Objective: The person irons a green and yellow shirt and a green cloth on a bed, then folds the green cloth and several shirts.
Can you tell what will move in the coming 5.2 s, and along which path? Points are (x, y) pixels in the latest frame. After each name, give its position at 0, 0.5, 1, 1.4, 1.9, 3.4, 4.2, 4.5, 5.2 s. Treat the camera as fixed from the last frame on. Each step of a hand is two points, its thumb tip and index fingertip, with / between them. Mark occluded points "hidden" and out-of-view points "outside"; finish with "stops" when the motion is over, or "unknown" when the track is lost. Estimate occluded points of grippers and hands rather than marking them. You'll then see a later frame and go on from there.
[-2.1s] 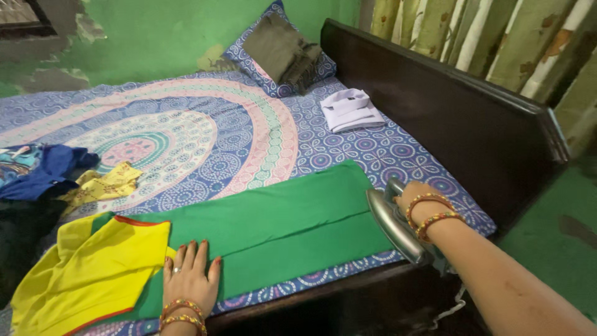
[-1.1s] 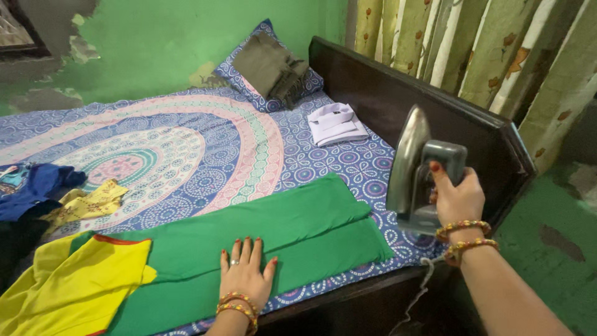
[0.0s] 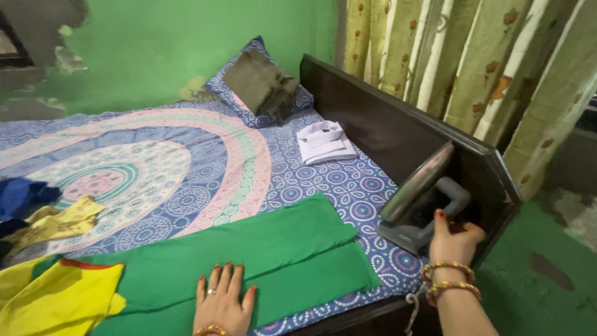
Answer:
green and yellow polo shirt: (191, 275) (191, 275) (191, 275) (185, 288) (187, 285) (155, 290) (144, 296) stops
left hand: (252, 289)/(237, 262) (252, 299)/(236, 271) (180, 306)/(160, 281) (162, 315)/(147, 290) (163, 310)/(147, 286) (167, 306)/(156, 289) (218, 304)/(209, 279) (216, 305)/(212, 280) (214, 313)/(206, 286)
right hand: (438, 214)/(461, 227) (446, 235)/(468, 242) (359, 248)/(362, 245) (334, 233)/(363, 235) (328, 227)/(345, 220) (235, 280)/(246, 252) (235, 287)/(246, 255) (243, 299)/(253, 264) (375, 249)/(371, 244)

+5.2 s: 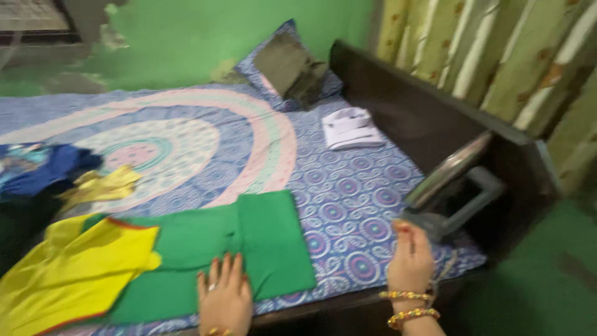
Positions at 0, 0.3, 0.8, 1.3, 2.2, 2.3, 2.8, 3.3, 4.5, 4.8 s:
grey and silver clothes iron: (451, 189) (451, 189) (434, 185) (297, 244) (276, 219) (276, 220) (276, 258) (298, 256) (311, 255) (330, 270)
left hand: (243, 279)/(235, 253) (243, 276)/(238, 254) (245, 278)/(236, 253) (240, 273)/(225, 251) (195, 270)/(174, 251) (194, 270)/(173, 251) (188, 272)/(170, 251) (233, 280)/(229, 251) (237, 275)/(233, 249) (253, 272)/(242, 246)
right hand: (404, 230)/(400, 226) (487, 199)/(502, 209) (434, 185)/(451, 192) (284, 219)/(296, 217) (256, 194)/(266, 203) (255, 194)/(266, 203) (253, 230)/(269, 228) (284, 230)/(295, 226) (299, 229)/(311, 221) (325, 254)/(337, 251)

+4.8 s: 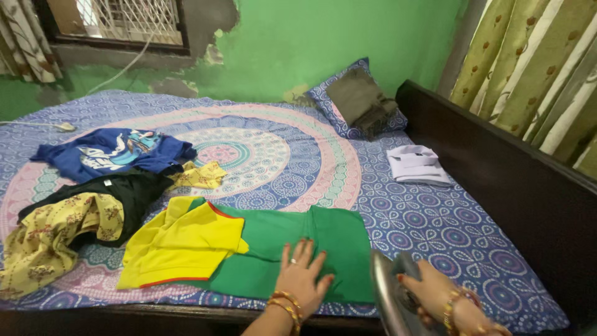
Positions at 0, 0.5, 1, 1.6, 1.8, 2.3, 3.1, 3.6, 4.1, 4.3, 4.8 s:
grey and silver clothes iron: (399, 294) (439, 289) (421, 266) (378, 265) (368, 260) (288, 259) (276, 225) (305, 245) (302, 231) (310, 242) (316, 265)
green and yellow polo shirt: (247, 252) (247, 252) (240, 243) (220, 244) (218, 243) stops
left hand: (331, 277)/(321, 251) (372, 304)/(365, 274) (303, 223)/(309, 234) (220, 250)/(229, 265) (223, 268)/(226, 270) (231, 263)/(217, 238) (231, 271)/(217, 246) (229, 271)/(217, 244) stops
right hand: (400, 276)/(410, 276) (449, 279)/(462, 280) (433, 257)/(445, 261) (386, 249)/(401, 256) (367, 242)/(382, 247) (279, 234)/(292, 228) (269, 202)/(282, 197) (300, 220)/(312, 212) (300, 206)/(312, 204) (307, 217)/(318, 214) (305, 239)/(320, 231)

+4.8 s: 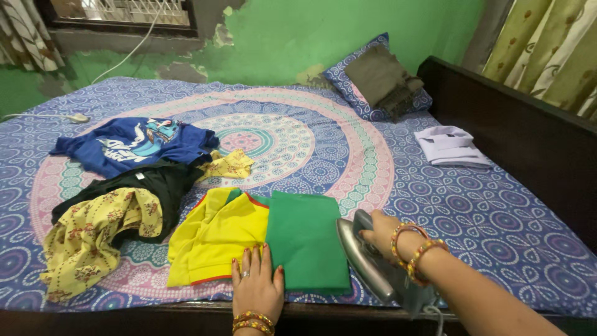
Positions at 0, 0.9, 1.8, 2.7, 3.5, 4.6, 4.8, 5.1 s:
grey and silver clothes iron: (376, 261) (298, 223) (345, 258) (487, 210) (509, 223) stops
green and yellow polo shirt: (263, 241) (263, 241) (263, 241) (263, 241) (263, 241) (263, 241) (262, 240) (295, 254)
left hand: (279, 268)/(263, 242) (278, 270)/(261, 245) (274, 266)/(260, 242) (356, 256)/(328, 228) (354, 259)/(329, 232) (338, 270)/(322, 250) (338, 262)/(325, 251) (372, 265)/(365, 260)
right hand: (362, 234)/(375, 225) (289, 197)/(299, 191) (339, 234)/(350, 224) (508, 208)/(519, 204) (524, 230)/(533, 223) (542, 226)/(580, 210) (497, 242)/(510, 226) (424, 254)/(418, 253)

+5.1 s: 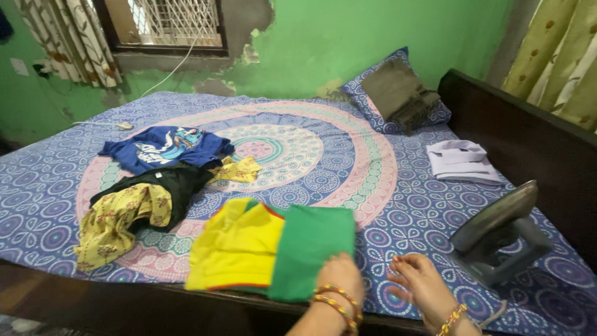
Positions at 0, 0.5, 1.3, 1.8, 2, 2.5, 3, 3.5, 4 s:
green and yellow polo shirt: (275, 251) (326, 275) (349, 272) (339, 267) (341, 267) (345, 268) (348, 266) (349, 270) (344, 268)
left hand: (347, 268)/(342, 263) (376, 277)/(366, 271) (273, 241)/(264, 240) (256, 237)/(256, 237) (280, 244)/(282, 241) (272, 237)/(261, 213) (319, 249)/(323, 240) (281, 236)/(274, 217) (301, 255)/(299, 232)
right hand: (399, 261)/(396, 261) (397, 283)/(388, 278) (353, 259)/(352, 248) (314, 265)/(313, 251) (314, 271)/(314, 256) (315, 276)/(313, 257) (313, 281)/(314, 264) (314, 274)/(313, 259) (377, 247)/(376, 239)

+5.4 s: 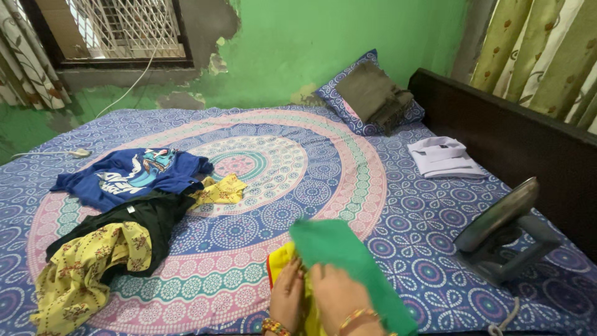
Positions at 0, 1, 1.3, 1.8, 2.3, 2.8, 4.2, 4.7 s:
green and yellow polo shirt: (334, 278) (337, 288) (330, 283) (330, 272) (358, 260) (353, 283) (354, 267) (370, 271)
left hand: (300, 277)/(298, 261) (291, 272)/(294, 268) (288, 272)/(293, 269) (261, 270)/(274, 264) (248, 276)/(272, 270) (277, 267)/(278, 263) (277, 247)/(289, 234) (322, 236)/(303, 213)
right hand: (326, 295)/(323, 279) (356, 270)/(365, 272) (348, 279)/(344, 275) (344, 272)/(346, 243) (359, 294)/(347, 279) (363, 324)/(351, 297) (355, 215)/(355, 217) (345, 206)/(344, 204)

